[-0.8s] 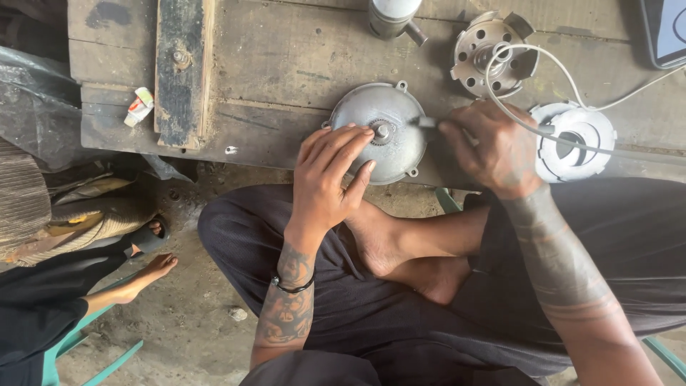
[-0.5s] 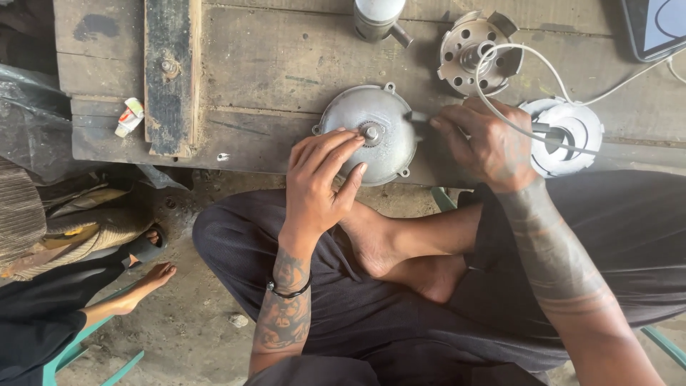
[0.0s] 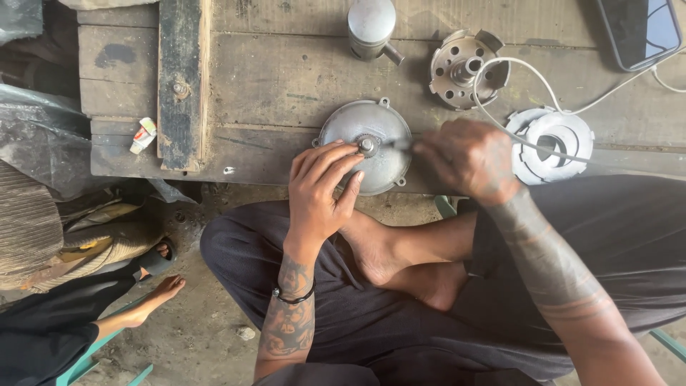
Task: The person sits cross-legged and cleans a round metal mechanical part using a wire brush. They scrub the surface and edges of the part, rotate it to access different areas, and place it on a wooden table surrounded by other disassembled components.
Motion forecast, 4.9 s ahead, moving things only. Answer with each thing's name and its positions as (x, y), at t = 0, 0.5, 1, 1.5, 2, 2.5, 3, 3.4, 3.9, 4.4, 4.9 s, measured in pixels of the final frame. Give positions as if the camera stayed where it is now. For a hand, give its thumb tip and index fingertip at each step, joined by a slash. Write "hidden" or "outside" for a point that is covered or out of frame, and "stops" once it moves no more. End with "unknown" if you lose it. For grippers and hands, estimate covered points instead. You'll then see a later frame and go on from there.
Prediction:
small wire brush: (445, 148) (436, 160) (437, 159) (462, 134) (445, 146) (448, 144) (455, 141) (444, 163) (457, 139) (463, 133) (449, 152)
left hand: (365, 170)/(366, 154) (365, 169)/(366, 155) (364, 169)/(366, 154) (371, 172)/(359, 133) (375, 174)/(360, 135) (375, 174)/(364, 138) (374, 174)/(362, 132) (375, 175)/(363, 135) (376, 173)/(364, 133) stops
right hand: (420, 148)/(423, 141) (416, 155)/(419, 148) (420, 151)/(426, 145) (429, 139)/(434, 133) (421, 149)/(420, 140) (423, 148)/(425, 138) (425, 147)/(426, 136) (419, 163)/(419, 145) (433, 144)/(436, 131) (430, 136)/(433, 132) (420, 148)/(421, 142)

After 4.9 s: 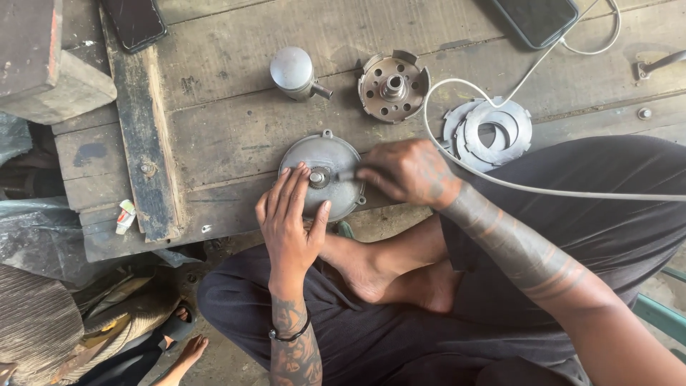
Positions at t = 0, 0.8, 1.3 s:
small wire brush: (390, 168) (390, 144) (395, 187)
left hand: (332, 199)/(310, 171) (327, 192)/(307, 173) (303, 183)/(291, 177)
right hand: (361, 171)/(364, 166) (366, 153)/(367, 142) (362, 201)/(360, 192)

